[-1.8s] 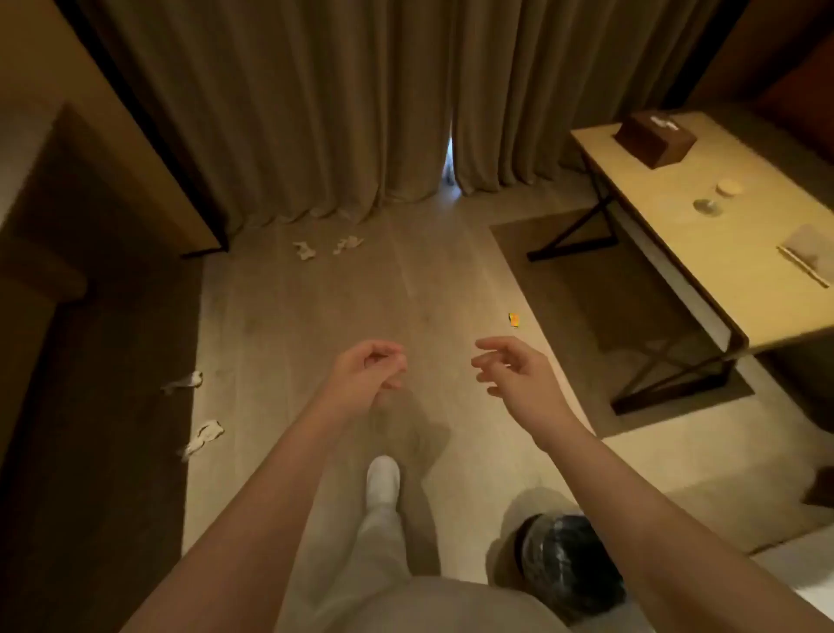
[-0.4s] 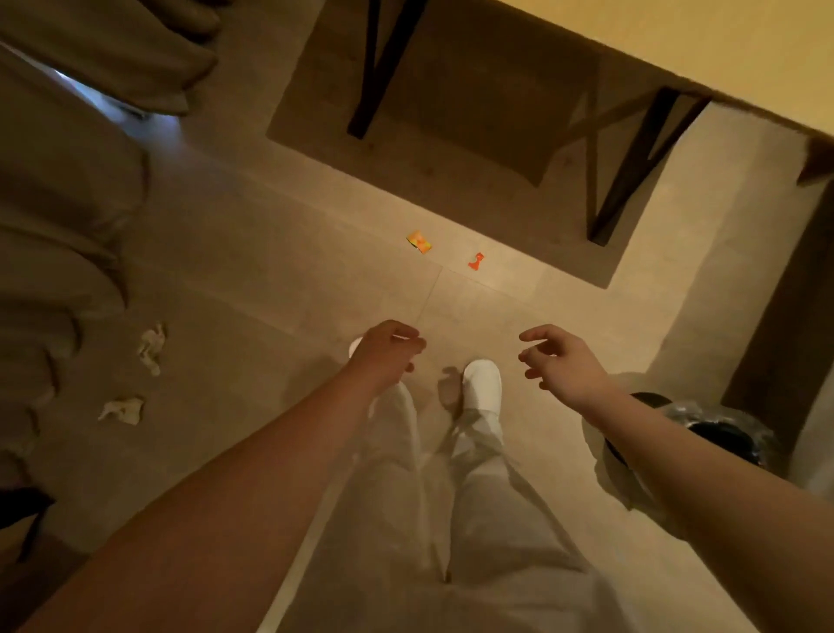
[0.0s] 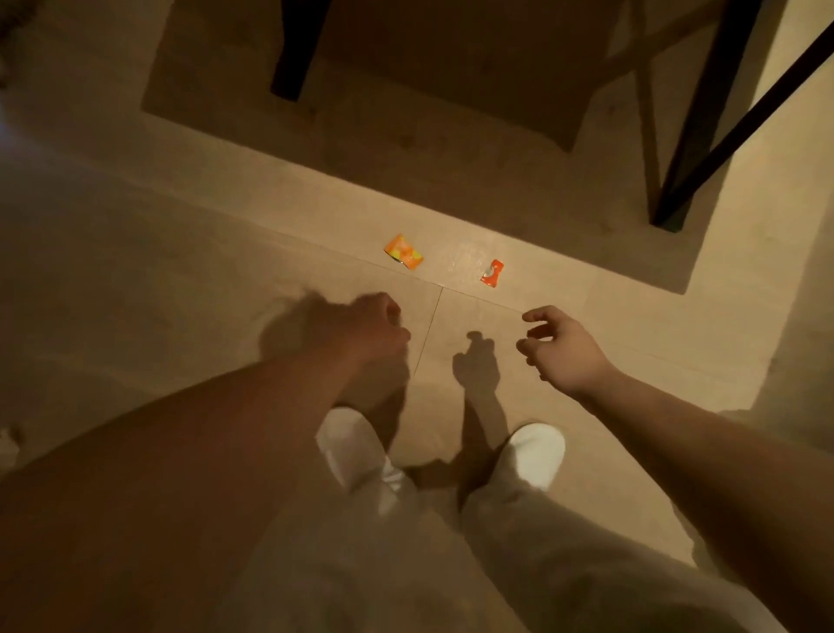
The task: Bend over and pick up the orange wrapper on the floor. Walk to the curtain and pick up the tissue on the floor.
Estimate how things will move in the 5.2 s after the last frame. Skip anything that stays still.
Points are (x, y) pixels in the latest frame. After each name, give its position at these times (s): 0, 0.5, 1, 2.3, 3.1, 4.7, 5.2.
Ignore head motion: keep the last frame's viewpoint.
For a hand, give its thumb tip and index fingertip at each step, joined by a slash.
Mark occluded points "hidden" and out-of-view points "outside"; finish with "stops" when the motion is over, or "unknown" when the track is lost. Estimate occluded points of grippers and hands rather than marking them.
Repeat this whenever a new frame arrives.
orange-yellow wrapper: (404, 252) (411, 257) (414, 300) hidden outside hidden hidden
small red wrapper: (493, 273) (488, 282) (483, 313) hidden hidden hidden hidden
left hand: (416, 331)/(402, 315) (414, 269)/(409, 238) (418, 300)/(406, 298) unknown
right hand: (519, 338)/(519, 316) (479, 291)/(485, 261) (485, 296)/(482, 302) unknown

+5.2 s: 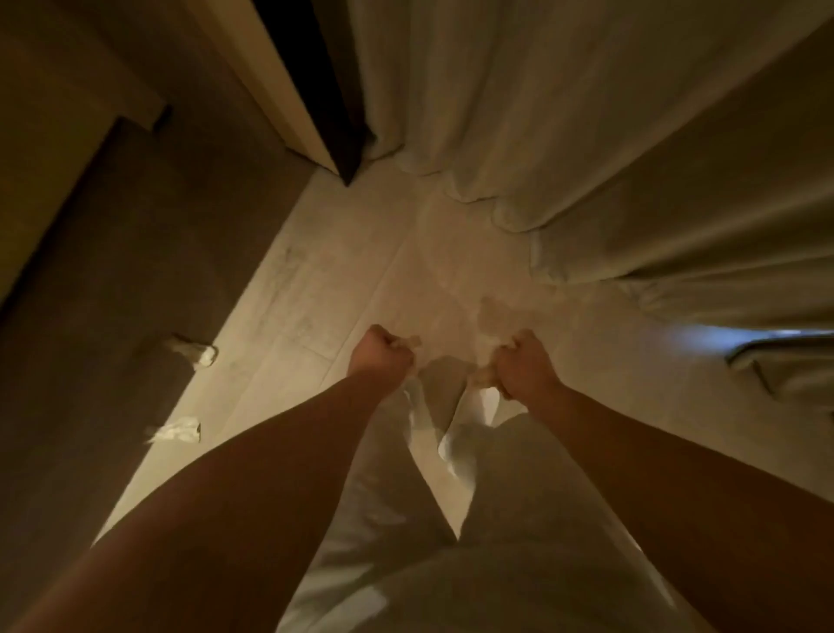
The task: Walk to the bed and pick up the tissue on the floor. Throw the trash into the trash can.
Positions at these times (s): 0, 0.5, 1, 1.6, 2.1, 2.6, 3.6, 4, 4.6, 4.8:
crumpled white tissue: (408, 345) (258, 526) outside hidden hidden hidden hidden hidden hidden hidden
crumpled white tissue: (485, 377) (346, 436) (132, 532) (180, 429) hidden hidden hidden hidden hidden hidden
crumpled white tissue: (176, 429) (176, 429) (176, 429) (176, 429) (171, 427) (177, 414) (31, 563) outside outside outside
crumpled white tissue: (193, 350) (193, 350) (193, 350) (193, 350) (193, 350) (189, 350) (54, 579) outside outside outside
left hand: (405, 346)/(399, 349) (247, 497)/(246, 528) (29, 632)/outside (85, 525)/(89, 515) (179, 429)/(160, 438) (184, 431)/(183, 427) outside outside outside outside
right hand: (502, 355)/(498, 353) (315, 436)/(323, 442) (105, 510)/(93, 547) (149, 425)/(167, 424) (191, 379)/(201, 351) (202, 356)/(203, 347) (70, 559)/(73, 556) outside outside outside

